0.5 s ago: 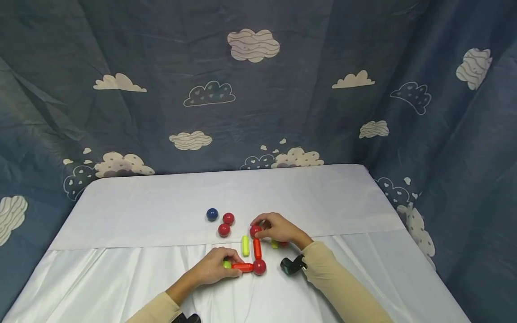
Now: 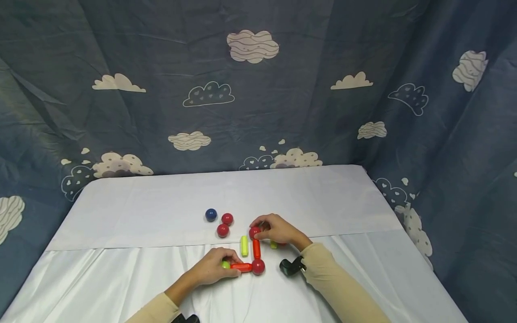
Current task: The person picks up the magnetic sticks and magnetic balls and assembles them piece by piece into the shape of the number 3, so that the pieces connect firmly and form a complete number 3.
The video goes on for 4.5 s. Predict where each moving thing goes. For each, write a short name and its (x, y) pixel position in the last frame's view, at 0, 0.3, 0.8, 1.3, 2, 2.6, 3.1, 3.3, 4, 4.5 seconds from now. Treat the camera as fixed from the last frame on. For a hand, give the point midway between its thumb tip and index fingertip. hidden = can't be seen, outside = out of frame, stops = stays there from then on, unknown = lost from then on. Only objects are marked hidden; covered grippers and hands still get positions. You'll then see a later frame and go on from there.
red magnetic stick: (283, 240) (283, 240) (283, 240) (283, 240) (283, 236) (285, 231) (280, 220) (276, 217) (266, 210) (260, 211)
right hand: (260, 232) (260, 231) (263, 231) (274, 230) (287, 235) (289, 231) (285, 220) (281, 217) (271, 209) (265, 207)

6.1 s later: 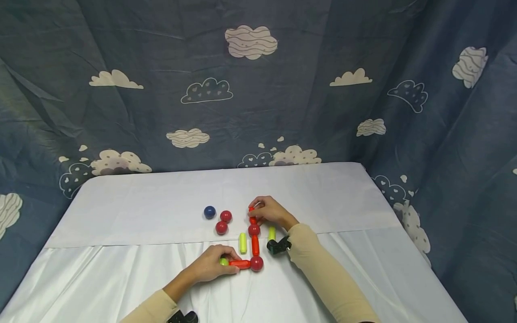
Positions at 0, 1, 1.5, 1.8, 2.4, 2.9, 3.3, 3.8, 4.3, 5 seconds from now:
red magnetic ball: (226, 216) (226, 216) (226, 216) (226, 217) (227, 210) (238, 192) (250, 190) (252, 198) (252, 202) (251, 204)
right hand: (256, 211) (240, 211) (234, 214) (233, 218) (233, 211) (244, 192) (253, 189) (256, 196) (256, 198) (256, 202)

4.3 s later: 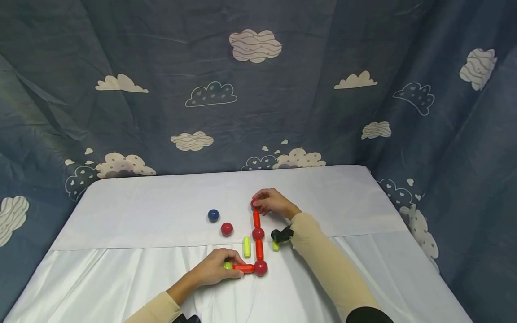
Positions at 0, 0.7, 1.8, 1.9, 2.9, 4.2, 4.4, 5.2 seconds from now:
yellow-green magnetic stick: (275, 246) (275, 246) (275, 246) (275, 246) (276, 234) (265, 208) (261, 202) (240, 199)
right hand: (260, 201) (259, 205) (281, 228) (282, 232) (283, 237) (271, 207) (267, 203) (249, 201)

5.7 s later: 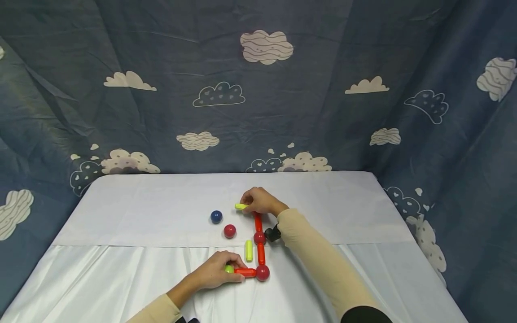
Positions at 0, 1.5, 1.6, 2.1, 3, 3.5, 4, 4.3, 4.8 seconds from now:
red magnetic ball: (229, 231) (229, 231) (229, 231) (229, 231) (229, 232) (227, 233) (228, 229) (228, 223) (227, 208)
right hand: (250, 209) (253, 206) (255, 206) (252, 209) (235, 231) (235, 234) (235, 231) (235, 224) (232, 209)

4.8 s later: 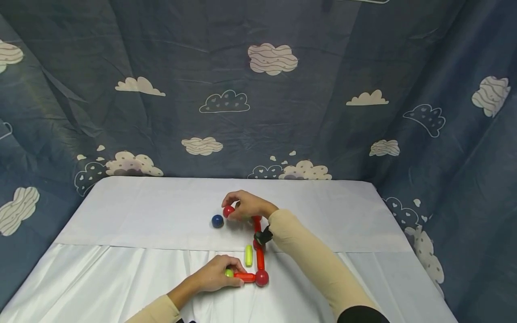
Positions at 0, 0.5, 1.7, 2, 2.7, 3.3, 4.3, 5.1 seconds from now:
right hand: (234, 212) (234, 207) (234, 214) (235, 213) (256, 207) (270, 216) (265, 225) (265, 225)

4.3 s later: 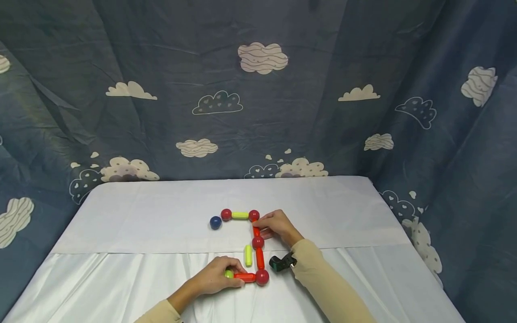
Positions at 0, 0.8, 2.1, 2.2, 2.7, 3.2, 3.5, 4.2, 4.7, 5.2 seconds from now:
yellow-green magnetic stick: (248, 256) (248, 256) (242, 250) (242, 250) (236, 247) (236, 242) (238, 242) (243, 243) stops
left hand: (253, 277) (254, 273) (253, 250) (252, 251) (247, 247) (248, 243) (249, 243) (254, 244) (243, 236) (225, 221)

